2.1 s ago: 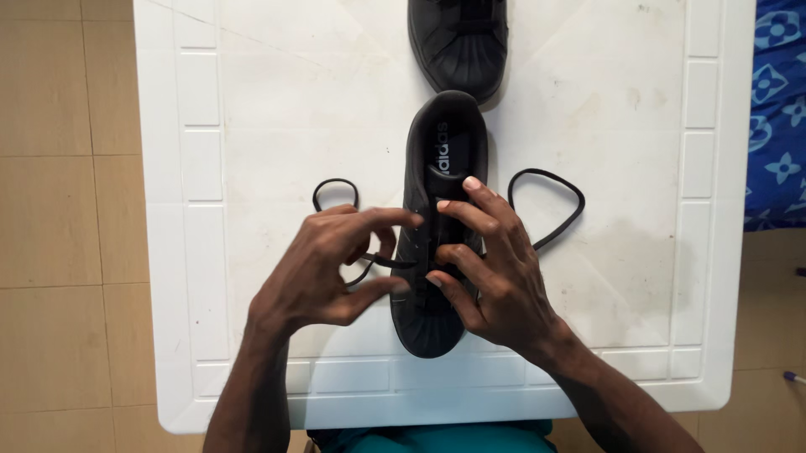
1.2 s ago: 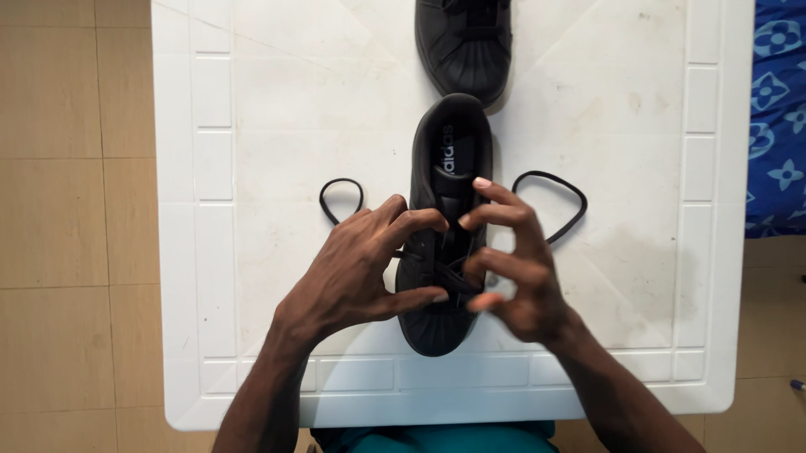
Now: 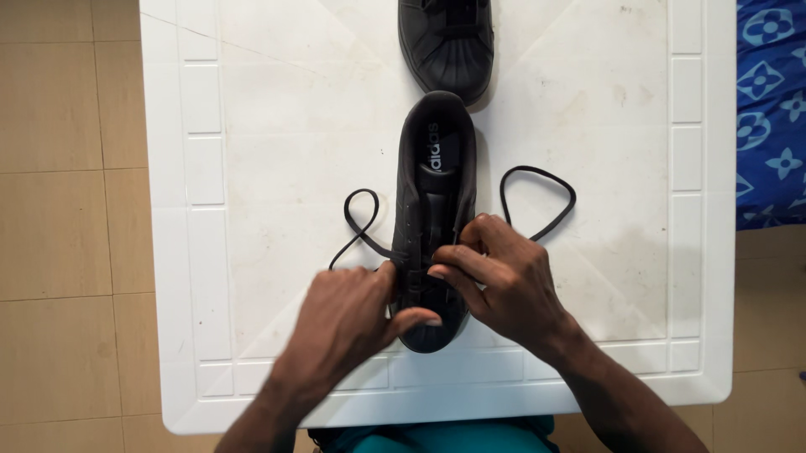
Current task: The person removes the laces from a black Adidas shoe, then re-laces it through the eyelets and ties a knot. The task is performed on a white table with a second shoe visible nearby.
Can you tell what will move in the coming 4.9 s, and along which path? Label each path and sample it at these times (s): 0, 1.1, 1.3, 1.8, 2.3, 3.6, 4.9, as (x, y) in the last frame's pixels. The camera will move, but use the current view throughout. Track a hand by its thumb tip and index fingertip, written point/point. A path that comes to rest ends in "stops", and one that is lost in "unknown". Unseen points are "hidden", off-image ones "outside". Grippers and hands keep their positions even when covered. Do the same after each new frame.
black shoelace: (436, 262) (428, 266) (439, 262) (511, 248) (441, 262) (492, 262) (518, 255)
left hand: (434, 326)/(378, 307) (430, 303)/(394, 307) (431, 302)/(395, 306) (429, 301)/(395, 307) (428, 303)/(394, 308) (435, 299)/(395, 315) (433, 313)/(386, 319)
right hand: (431, 272)/(443, 256) (427, 275)/(437, 255) (443, 273)/(444, 259) (540, 244)/(548, 229) (439, 268)/(444, 254) (491, 267)/(510, 261) (528, 233)/(540, 230)

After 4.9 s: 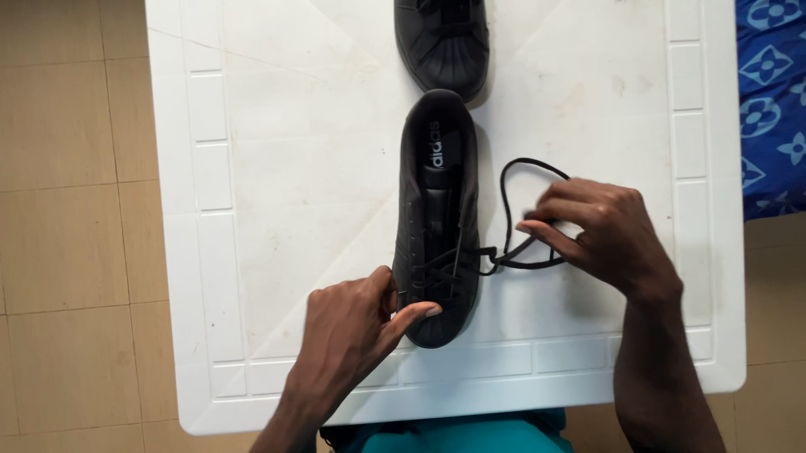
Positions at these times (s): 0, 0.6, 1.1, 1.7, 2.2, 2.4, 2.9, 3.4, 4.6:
black shoelace: (516, 249) (497, 257) (497, 241) (532, 221) (529, 223) (518, 228) (499, 225) (491, 232) (429, 270)
left hand: (433, 308)/(387, 315) (442, 271)/(443, 266) (400, 263)/(381, 292) (456, 272)/(437, 251) (445, 264)/(438, 266) (421, 286)/(416, 297) (437, 288)/(429, 238) (415, 291)/(407, 294) (354, 299)/(350, 302)
right hand: (526, 227)/(537, 223) (456, 311)/(462, 187) (462, 307)/(469, 188) (451, 301)/(491, 324) (448, 298)/(484, 332) (444, 300)/(483, 337) (446, 297)/(485, 331) (443, 301)/(489, 334) (441, 302)/(489, 335)

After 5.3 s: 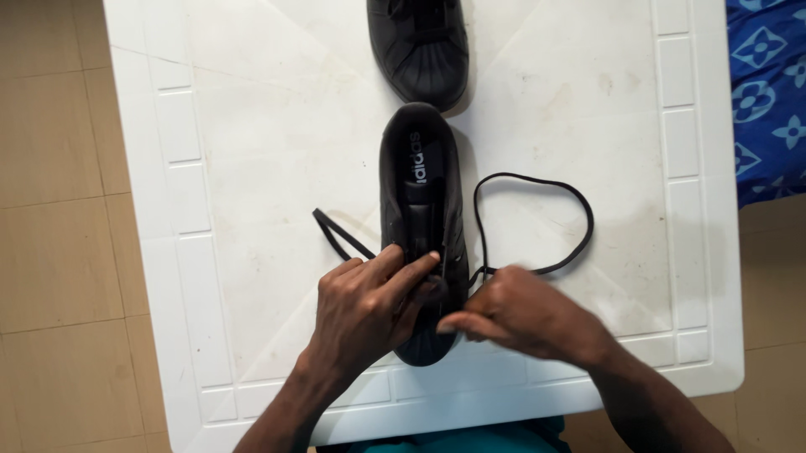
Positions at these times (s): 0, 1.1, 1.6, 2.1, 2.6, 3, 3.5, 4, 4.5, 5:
black shoelace: (481, 268) (477, 267) (479, 271) (445, 272) (442, 271) (470, 273) (468, 282) stops
left hand: (428, 283)/(430, 253) (433, 287)/(427, 265) (435, 288)/(425, 267) (418, 291)/(414, 281) (413, 285)/(413, 278) (433, 283)/(431, 258) (431, 276)/(424, 259) (425, 287)/(421, 268) (427, 287)/(421, 266) (419, 291)/(417, 274)
right hand: (444, 327)/(472, 338) (471, 253)/(479, 253) (442, 312)/(433, 247) (426, 303)/(447, 259) (436, 308)/(452, 264) (475, 277)/(454, 229) (462, 277)/(455, 233) (456, 275)/(452, 235) (453, 271)/(452, 234) (449, 270)/(450, 237)

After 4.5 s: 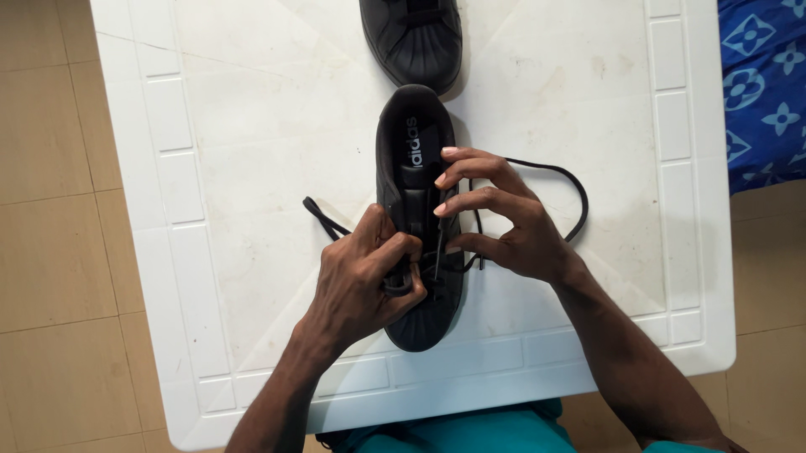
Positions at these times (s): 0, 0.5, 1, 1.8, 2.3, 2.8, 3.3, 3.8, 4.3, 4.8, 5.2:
black shoelace: (461, 267) (458, 270) (454, 270) (425, 272) (362, 264) (386, 269) (419, 272) (436, 280) (449, 286) (430, 272) (427, 272)
left hand: (419, 273)/(414, 251) (412, 276)/(410, 259) (418, 269)/(422, 245) (395, 263)/(396, 225) (330, 230)/(324, 214) (371, 226)/(344, 208) (410, 235)/(388, 231) (413, 243)/(387, 243) (406, 244)/(387, 245) (427, 277)/(383, 272) (431, 300)/(394, 310)
right hand: (445, 255)/(443, 217) (441, 255)/(441, 220) (445, 257)/(443, 222) (447, 264)/(438, 218) (438, 276)/(440, 213) (407, 293)/(425, 275) (422, 291)/(429, 279) (434, 307)/(458, 277) (462, 319)/(477, 298) (427, 283)/(436, 269) (434, 278)/(439, 266)

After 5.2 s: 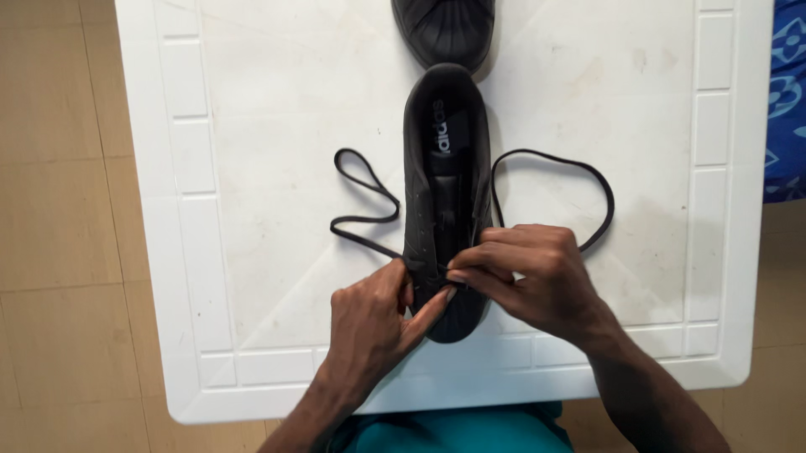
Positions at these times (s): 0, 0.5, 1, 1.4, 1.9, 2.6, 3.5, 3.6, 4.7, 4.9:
black shoelace: (448, 269) (491, 277) (446, 271) (507, 275) (445, 270) (503, 284) (532, 283) (528, 278) (520, 264) (488, 261)
right hand: (456, 276)/(462, 264) (525, 282)/(531, 270) (449, 267)/(453, 260) (565, 295)/(569, 282) (448, 276)/(450, 264) (551, 312)/(547, 302) (589, 327)/(584, 307) (546, 325)/(526, 279) (526, 283)/(533, 246) (477, 279)/(498, 262)

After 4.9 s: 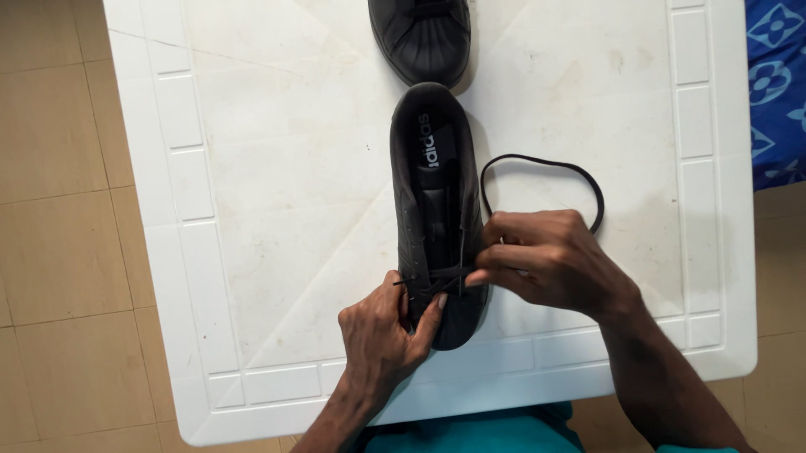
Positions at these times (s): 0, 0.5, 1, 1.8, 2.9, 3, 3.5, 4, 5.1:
black shoelace: (479, 264) (541, 250) (506, 259) (510, 260) (547, 229) (542, 232) (510, 249) (509, 239) (513, 247)
left hand: (441, 295)/(415, 304) (441, 294)/(411, 305) (450, 304)/(436, 274) (447, 290)/(442, 295) (461, 276)/(443, 273) (454, 280)/(443, 280) (383, 304)/(383, 293) (453, 279)/(440, 276) (466, 279)/(456, 263)
right hand: (469, 282)/(488, 265) (565, 241)/(574, 233) (489, 242)/(482, 173) (486, 248)/(474, 170) (454, 306)/(481, 325) (451, 307)/(475, 326) (452, 308)/(479, 329) (438, 350)/(476, 298) (432, 356)/(484, 276)

